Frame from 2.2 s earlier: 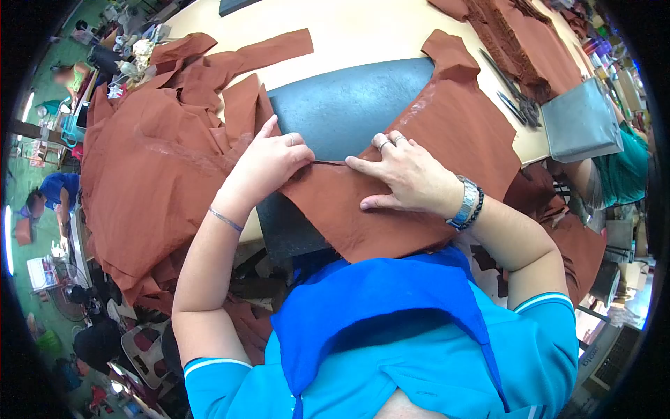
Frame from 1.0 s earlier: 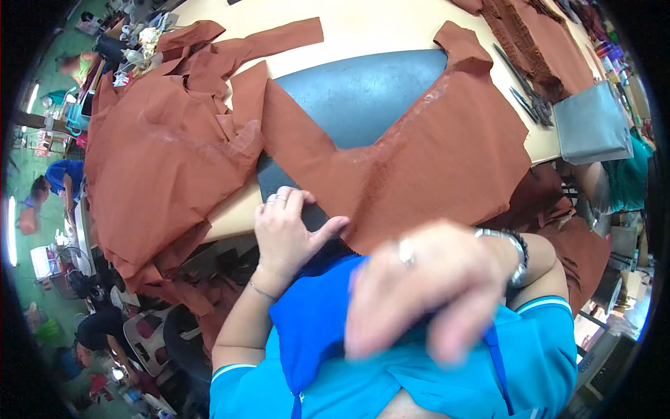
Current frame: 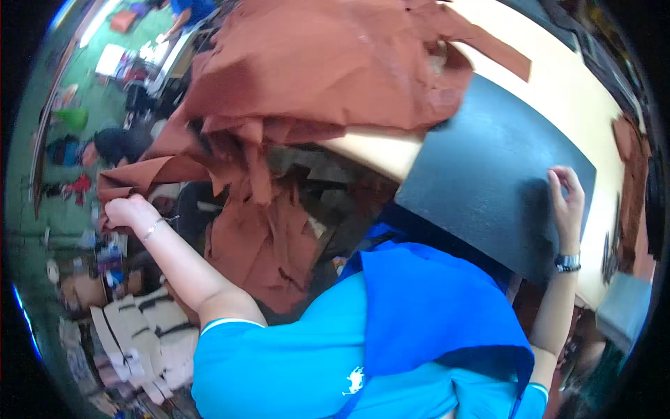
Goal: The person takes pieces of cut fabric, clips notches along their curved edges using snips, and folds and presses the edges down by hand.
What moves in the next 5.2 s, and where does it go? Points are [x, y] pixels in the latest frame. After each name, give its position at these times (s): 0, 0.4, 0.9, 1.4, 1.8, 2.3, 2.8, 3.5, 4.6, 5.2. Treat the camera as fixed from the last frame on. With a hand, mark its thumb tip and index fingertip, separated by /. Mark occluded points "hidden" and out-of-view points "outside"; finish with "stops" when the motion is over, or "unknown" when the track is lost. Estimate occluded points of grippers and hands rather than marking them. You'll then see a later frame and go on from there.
rust-brown fabric panel with curved cutout: [162, 162] [128, 250] [301, 242] [301, 242] hidden hidden hidden hidden hidden hidden
rust-brown fabric panel with curved cutout: [325, 63] [325, 63] [325, 63] [331, 51] [416, 19] [438, 84] [442, 87] [500, 186] [515, 234] [552, 123]
left hand: [121, 197]/[110, 202] [161, 201]/[157, 185] [202, 126]/[202, 125] [249, 30]/[236, 37] [458, 61]/[470, 54] [490, 157]/[488, 130] [492, 160]/[490, 151] outside [423, 207]/[426, 197] [503, 131]/[487, 87]
right hand: [551, 173]/[550, 174] [549, 179]/[549, 180] [548, 179]/[550, 182] [549, 181]/[552, 182] [536, 176]/[554, 150] [518, 163]/[531, 156] [522, 168]/[529, 171] [587, 212]/[590, 198] [626, 263]/[637, 248] [609, 224]/[614, 223]

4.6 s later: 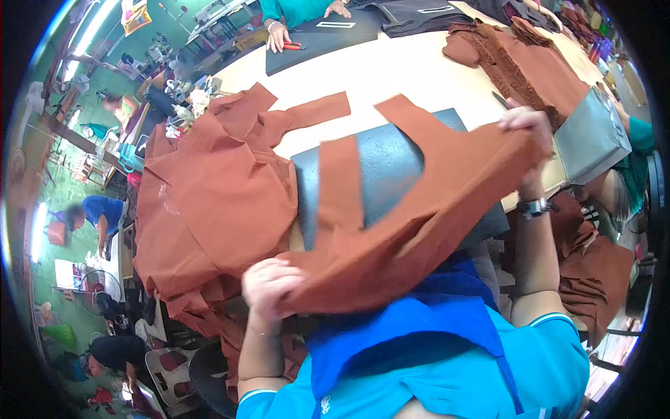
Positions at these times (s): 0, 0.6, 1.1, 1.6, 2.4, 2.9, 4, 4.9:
rust-brown fabric panel with curved cutout: [419, 230] [390, 120] [388, 113] [399, 103] [395, 113] [396, 117] [394, 117] [389, 117]
small black thread snips: hidden hidden hidden hidden [408, 190] [392, 180] stops
left hand: [301, 288]/[298, 281] [338, 180]/[306, 162] [360, 178]/[351, 177] [365, 182]/[353, 168] [355, 182]/[357, 177] [346, 187]/[353, 186] stops
right hand: [513, 148]/[513, 123] [505, 123]/[509, 116] [512, 116]/[511, 112] [404, 136]/[407, 126] [401, 175]/[392, 195] [383, 163]/[373, 182] stops

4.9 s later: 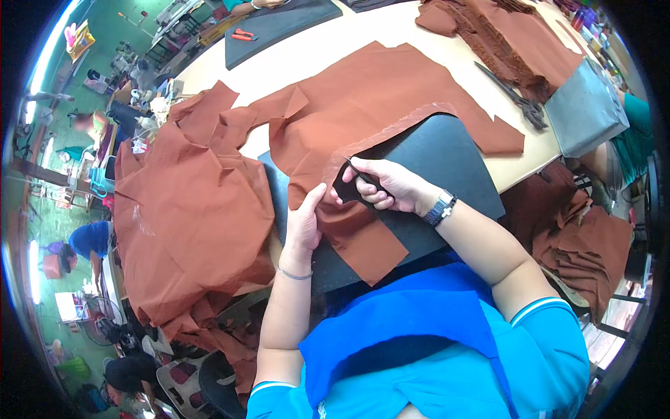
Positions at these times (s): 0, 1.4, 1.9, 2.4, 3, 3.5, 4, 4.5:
rust-brown fabric panel with curved cutout: [361, 100] [349, 119] [342, 119] [342, 120] [341, 120] [341, 120] [347, 121] [340, 146]
small black thread snips: [365, 176] [442, 176] [428, 165] [427, 164] [423, 163] [431, 169] [493, 100] [500, 104]
left hand: [320, 185]/[326, 183] [388, 166]/[387, 164] [381, 159]/[380, 156] [380, 159]/[379, 157] [380, 160]/[380, 157] [381, 161]/[379, 156] [359, 180]/[362, 141] [352, 155]/[332, 116]
right hand: [355, 159]/[348, 180] [439, 153]/[421, 166] [426, 148]/[410, 159] [423, 148]/[409, 159] [417, 148]/[404, 160] [426, 149]/[411, 164] [481, 102]/[485, 90] [453, 167]/[453, 143]

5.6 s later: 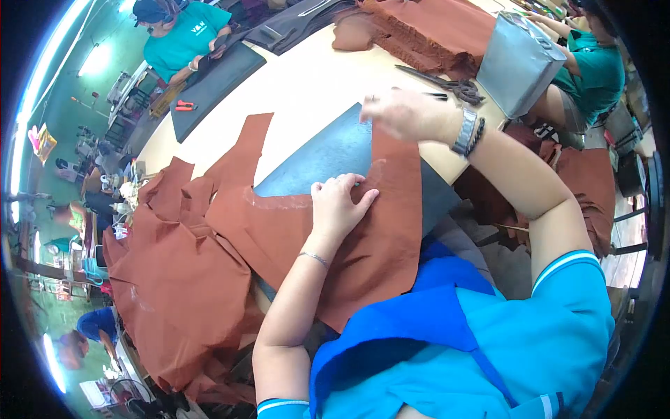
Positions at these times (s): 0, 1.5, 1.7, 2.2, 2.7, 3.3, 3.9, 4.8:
rust-brown fabric panel with curved cutout: [304, 236] [327, 246] [322, 246] [327, 248] [344, 238] [388, 216] [387, 222] [382, 240]
left hand: [373, 193]/[360, 183] [319, 205]/[326, 201] [308, 206]/[316, 201] [308, 205]/[314, 197] [309, 242]/[292, 223] [346, 215]/[327, 194] [328, 218]/[327, 210] [320, 244]/[317, 235]
right hand: [382, 125]/[367, 121] [373, 203]/[355, 191] [371, 204]/[354, 193] [358, 201]/[340, 192] [390, 143]/[384, 139] [355, 172]/[339, 160] [357, 213]/[335, 183] [350, 247]/[328, 208]

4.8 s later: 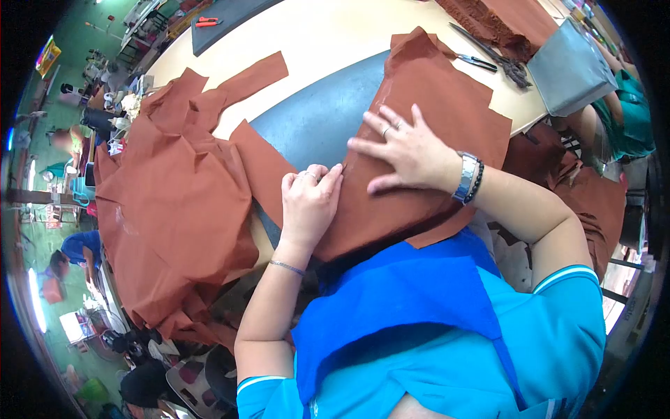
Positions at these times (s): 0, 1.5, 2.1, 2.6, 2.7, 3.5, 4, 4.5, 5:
rust-brown fabric panel with curved cutout: [408, 189] [417, 151] [407, 159] [226, 278] [192, 306] [273, 407] [248, 371] hidden hidden
rust-brown fabric panel with curved cutout: [173, 220] [173, 220] [173, 220] [173, 220] [173, 220] [173, 220] [173, 220] [174, 148] [341, 156]
left hand: [338, 179]/[337, 168] [293, 200]/[296, 193] [304, 222]/[301, 218] [145, 328]/[146, 313] [145, 374]/[141, 360] [246, 347]/[243, 347] [122, 323]/[116, 319] [213, 172]/[208, 157] [259, 245]/[260, 229]
right hand: [371, 188]/[356, 140] [354, 222]/[328, 181] [356, 199]/[346, 157] [347, 100]/[339, 78] [357, 98]/[351, 79] [355, 108]/[348, 92] [352, 113]/[347, 100] [346, 130]/[335, 103] [437, 97]/[442, 89]

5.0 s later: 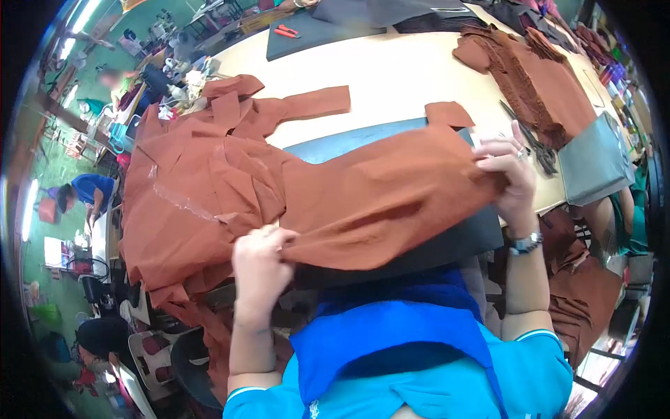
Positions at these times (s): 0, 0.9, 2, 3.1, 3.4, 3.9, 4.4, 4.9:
rust-brown fabric panel with curved cutout: [382, 199] [380, 123] [378, 121] [378, 121] [378, 121] [367, 118] stops
small black thread snips: [514, 144] [513, 144] [403, 185] [380, 184] [379, 182] stops
left hand: [287, 252]/[293, 239] [331, 175]/[298, 152] [336, 190]/[336, 176] [331, 188]/[331, 172] stops
right hand: [475, 172]/[481, 167] [517, 152]/[517, 141] [401, 175]/[382, 181] [375, 169]/[368, 188] [376, 167]/[368, 187] [376, 168]/[368, 188] [375, 167]/[366, 185] [373, 166]/[363, 185]

